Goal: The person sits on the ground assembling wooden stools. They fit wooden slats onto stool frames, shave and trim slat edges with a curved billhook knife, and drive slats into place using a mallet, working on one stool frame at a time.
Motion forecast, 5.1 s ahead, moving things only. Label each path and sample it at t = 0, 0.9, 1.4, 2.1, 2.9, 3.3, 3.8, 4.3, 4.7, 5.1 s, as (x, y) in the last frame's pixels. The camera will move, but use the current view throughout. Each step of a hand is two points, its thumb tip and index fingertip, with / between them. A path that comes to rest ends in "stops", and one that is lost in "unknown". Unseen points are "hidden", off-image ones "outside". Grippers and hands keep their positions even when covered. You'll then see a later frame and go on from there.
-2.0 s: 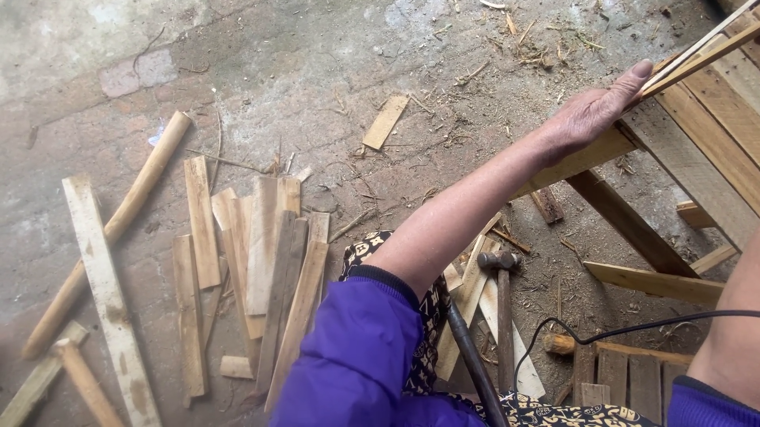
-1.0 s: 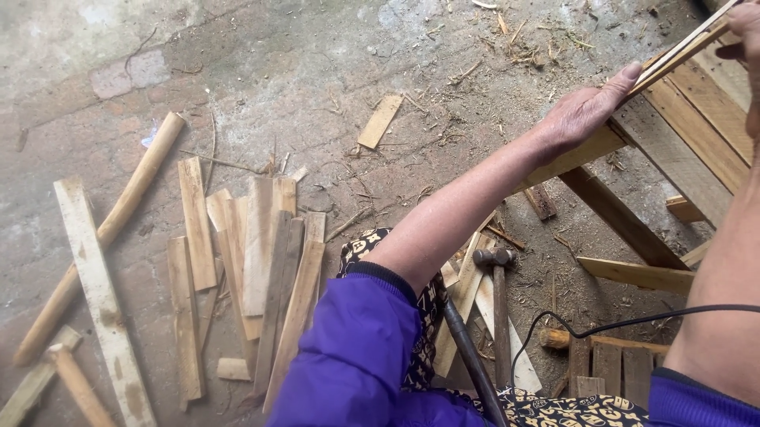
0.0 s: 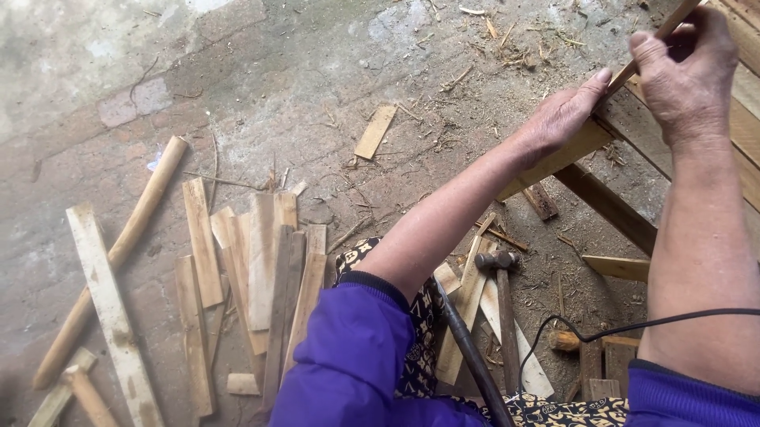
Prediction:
flat wooden slat: (663, 32) (685, 45) (678, 46) (673, 44) (673, 42) (672, 41) (658, 39) (654, 44) stops
left hand: (600, 72)/(599, 119) (608, 74)/(617, 97) (612, 77)/(622, 109) (615, 83)/(627, 113) (606, 104)/(629, 75) (606, 108)/(627, 77) (586, 106)/(614, 83) (597, 105)/(621, 74) (596, 107)/(616, 58) (597, 109)/(624, 45)
right hand: (641, 34)/(663, 27) (664, 44)/(696, 24) (651, 45)/(683, 25) (647, 49)/(683, 14) (647, 48)/(674, 35) (643, 54)/(667, 41) (621, 62)/(649, 46) (622, 62)/(645, 44) (618, 59)/(650, 46) (657, 108)/(689, 82)

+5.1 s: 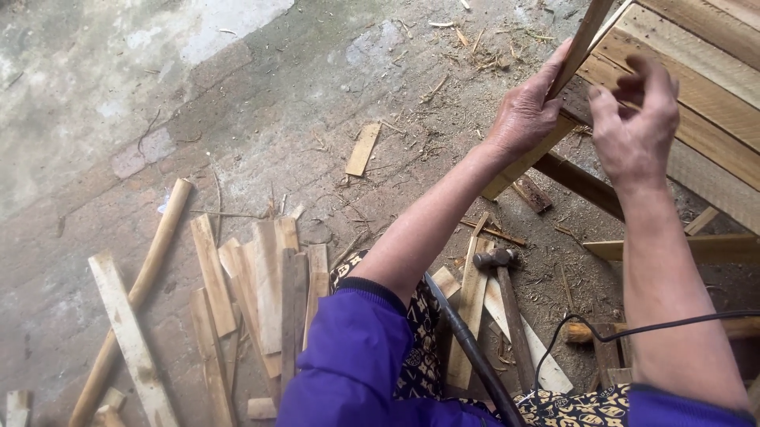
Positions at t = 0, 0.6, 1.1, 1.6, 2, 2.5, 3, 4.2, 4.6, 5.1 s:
flat wooden slat: (588, 30) (590, 5) outside outside outside outside outside outside (661, 15) (641, 20)
left hand: (555, 98)/(563, 36) (543, 97)/(559, 48) (538, 110)/(553, 48) (542, 104)/(549, 61) (543, 100)/(552, 65) (546, 106)/(561, 68) (539, 103)/(557, 65) (546, 104)/(564, 67) (561, 121)/(557, 48) (558, 111)/(558, 66)
right hand: (599, 88)/(622, 60) outside outside outside (650, 132)/(682, 95) (565, 20)/outside (564, 23)/outside outside outside outside

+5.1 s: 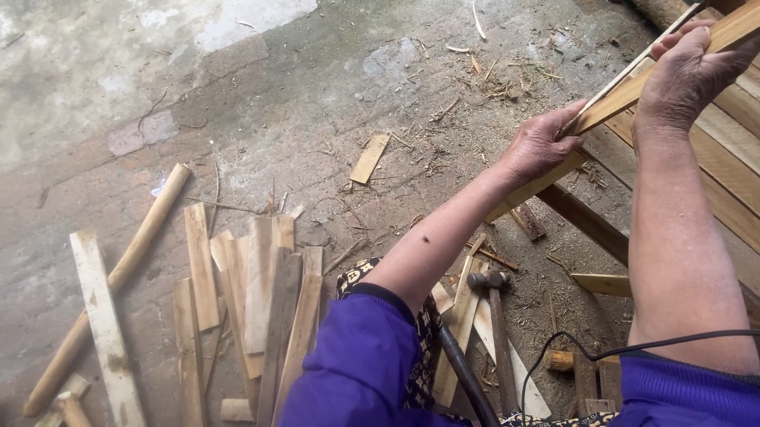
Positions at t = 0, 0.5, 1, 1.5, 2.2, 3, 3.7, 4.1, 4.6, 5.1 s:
flat wooden slat: (671, 69) (653, 63) (642, 63) (642, 56) (623, 56) (638, 17) (612, 30) (597, 35) (593, 39) (588, 48)
left hand: (581, 143)/(587, 100) (571, 147)/(586, 103) (574, 149)/(590, 101) (571, 124)/(588, 116) (570, 134)/(586, 120) (573, 121)/(586, 72) (570, 107)/(589, 63) (573, 102)/(586, 69) (570, 93)/(582, 69) (575, 92)/(592, 54)
right hand: (705, 37)/(756, 2) (700, 20)/(705, 13) (664, 27)/outside (627, 45)/(650, 31) (597, 52)/(626, 21) (609, 105)/(666, 63) (597, 162)/(602, 140) (598, 180)/(613, 137) (701, 264)/(711, 252) (747, 295)/outside

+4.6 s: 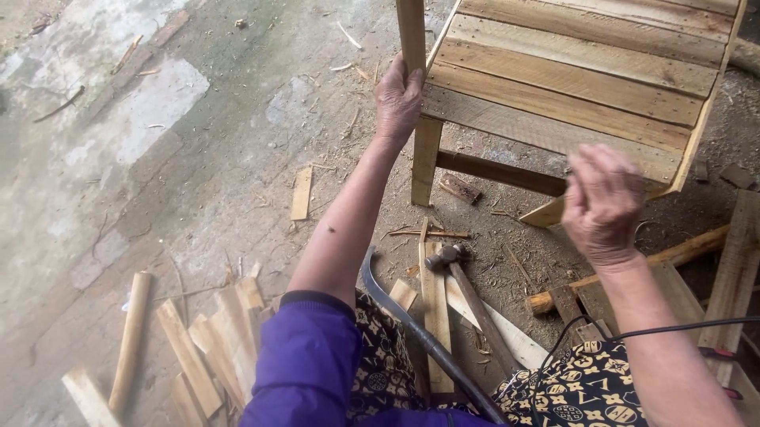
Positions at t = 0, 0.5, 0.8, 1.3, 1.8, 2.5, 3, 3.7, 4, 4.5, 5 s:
flat wooden slat: (411, 24) (408, 35) (404, 40) (404, 44) (408, 38) outside outside (418, 8) (421, 23) (421, 33) (421, 33)
left hand: (419, 72)/(418, 50) (418, 71)/(418, 35) (428, 52)/(423, 33) (423, 58)/(429, 44) (425, 52)/(434, 37) (436, 57)/(426, 30) (435, 64)/(411, 7) (431, 75)/(421, 16) (441, 71)/(418, 12) (394, 60)/(346, 17) (437, 271)/(472, 240)
right hand: (575, 167)/(572, 153) (624, 176)/(621, 158) (614, 173)/(616, 153) (607, 171)/(609, 158) (622, 181)/(623, 166) (624, 199)/(625, 188) (604, 241)/(601, 224) (505, 307)/(500, 295) (502, 313)/(494, 306) (562, 332)/(535, 337) (538, 350)/(529, 329)

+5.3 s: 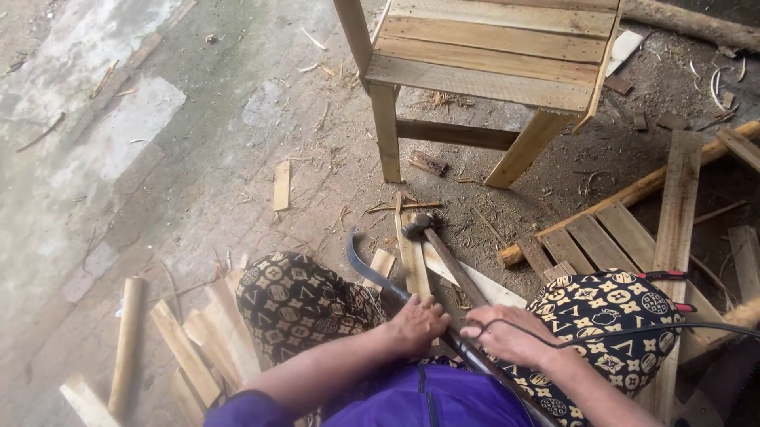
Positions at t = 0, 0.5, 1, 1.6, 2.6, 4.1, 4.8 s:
flat wooden slat: (354, 26) (354, 26) (354, 26) (352, 1) outside (294, 241) (294, 241)
slatted wooden stool: (489, 43) (489, 43) (489, 43) (489, 43) (460, 32) (411, 48) (445, 43)
long-handled curved billhook knife: (457, 340) (445, 312) (450, 301) (455, 310) (445, 321) stops
left hand: (433, 334)/(439, 327) (458, 322)/(462, 313) (427, 153)/(425, 151) (380, 7)/outside outside (380, 102)/(369, 75) (366, 77)/(389, 86)
right hand: (463, 324)/(482, 341) (480, 361)/(475, 346) (489, 350)/(472, 307) (487, 356)/(469, 317) (496, 114)/(495, 78) (523, 126)/(492, 85) (518, 145)/(539, 83)

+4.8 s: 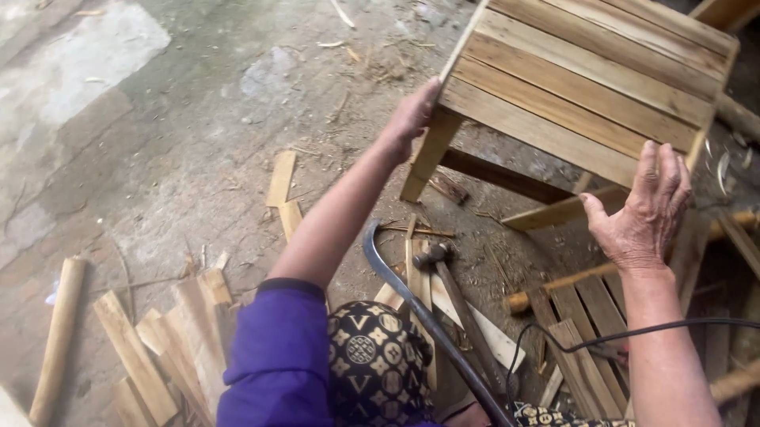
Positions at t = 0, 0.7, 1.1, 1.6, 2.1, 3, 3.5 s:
slatted wooden stool: (588, 83) (599, 83) (606, 92) (614, 92) (602, 161) stops
long-handled curved billhook knife: (451, 350) (451, 350) (451, 350) (451, 350) (451, 350) (482, 369) (733, 394)
left hand: (435, 81)/(449, 93) (444, 81)/(444, 64) (450, 81)/(424, 55) (452, 88)/(447, 70) (429, 125)/(402, 85) (288, 307)/(268, 281) outside
right hand: (588, 195)/(647, 143) (613, 194)/(687, 169) (624, 205)/(690, 179) (606, 206)/(653, 183) (580, 264)/(618, 235) (481, 395)/(471, 360) outside/(728, 420)

